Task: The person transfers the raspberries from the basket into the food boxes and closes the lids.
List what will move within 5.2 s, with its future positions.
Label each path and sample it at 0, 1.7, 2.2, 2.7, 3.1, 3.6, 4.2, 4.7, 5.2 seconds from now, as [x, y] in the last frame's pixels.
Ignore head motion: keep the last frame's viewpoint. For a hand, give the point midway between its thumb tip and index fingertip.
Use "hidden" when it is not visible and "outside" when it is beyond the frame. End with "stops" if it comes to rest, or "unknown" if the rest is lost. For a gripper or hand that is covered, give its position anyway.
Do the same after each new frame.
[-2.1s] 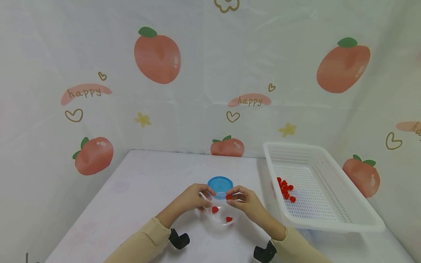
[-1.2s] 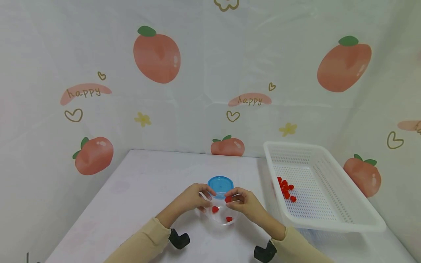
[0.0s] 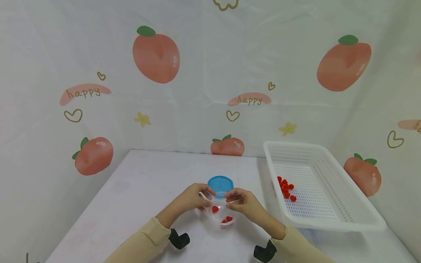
right hand: [223, 203] [264, 161] [283, 149] [288, 153] [290, 163] [291, 178] [292, 189] [292, 191] [293, 185]

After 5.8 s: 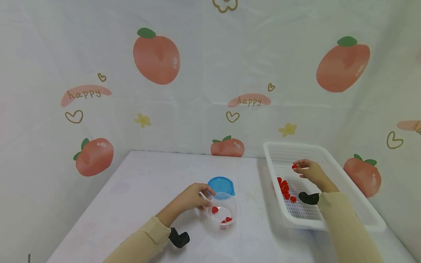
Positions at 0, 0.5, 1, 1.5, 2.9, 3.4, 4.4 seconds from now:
red raspberry: [295, 167] [294, 156] [295, 149] [278, 152] [231, 196] [230, 199] [221, 212]
right hand: [292, 168] [294, 156] [294, 149] [277, 153] [228, 197] [227, 201] [226, 204]

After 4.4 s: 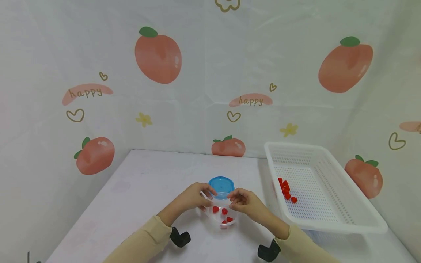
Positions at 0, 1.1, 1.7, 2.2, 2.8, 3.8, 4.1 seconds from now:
right hand: [227, 204] [227, 202] [236, 183] [260, 160] [285, 152] [293, 175] [293, 185]

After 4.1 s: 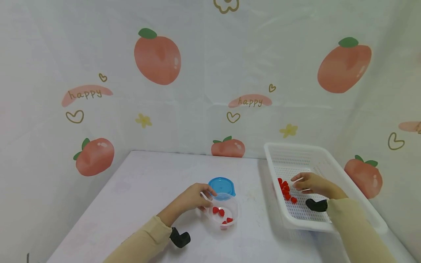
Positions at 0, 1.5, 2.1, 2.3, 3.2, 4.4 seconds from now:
red raspberry: [293, 199] [293, 199] [294, 193] [294, 187] [293, 159] [251, 166]
right hand: [293, 186] [294, 202] [295, 197] [295, 190] [291, 160] [249, 168]

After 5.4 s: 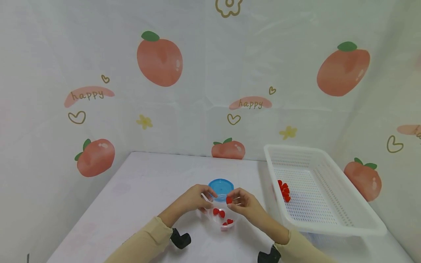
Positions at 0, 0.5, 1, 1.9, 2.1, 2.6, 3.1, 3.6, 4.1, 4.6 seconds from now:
red raspberry: [229, 200] [228, 202] [227, 204] [217, 221] stops
right hand: [226, 202] [225, 205] [224, 207] [224, 207] [224, 206] [231, 196] [258, 168] [280, 153] [292, 156] [288, 165]

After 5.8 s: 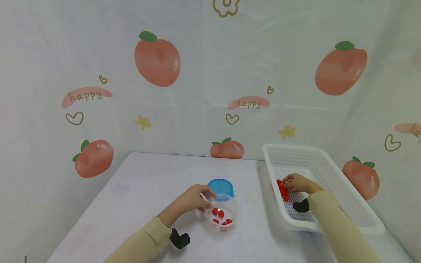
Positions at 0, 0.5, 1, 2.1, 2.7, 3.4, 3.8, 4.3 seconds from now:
red raspberry: [283, 185] [283, 185] [285, 179] [290, 155] [281, 147] [251, 162] [236, 179] [229, 196]
right hand: [284, 187] [285, 187] [285, 181] [290, 155] [283, 147] [251, 163] [236, 180] [227, 197]

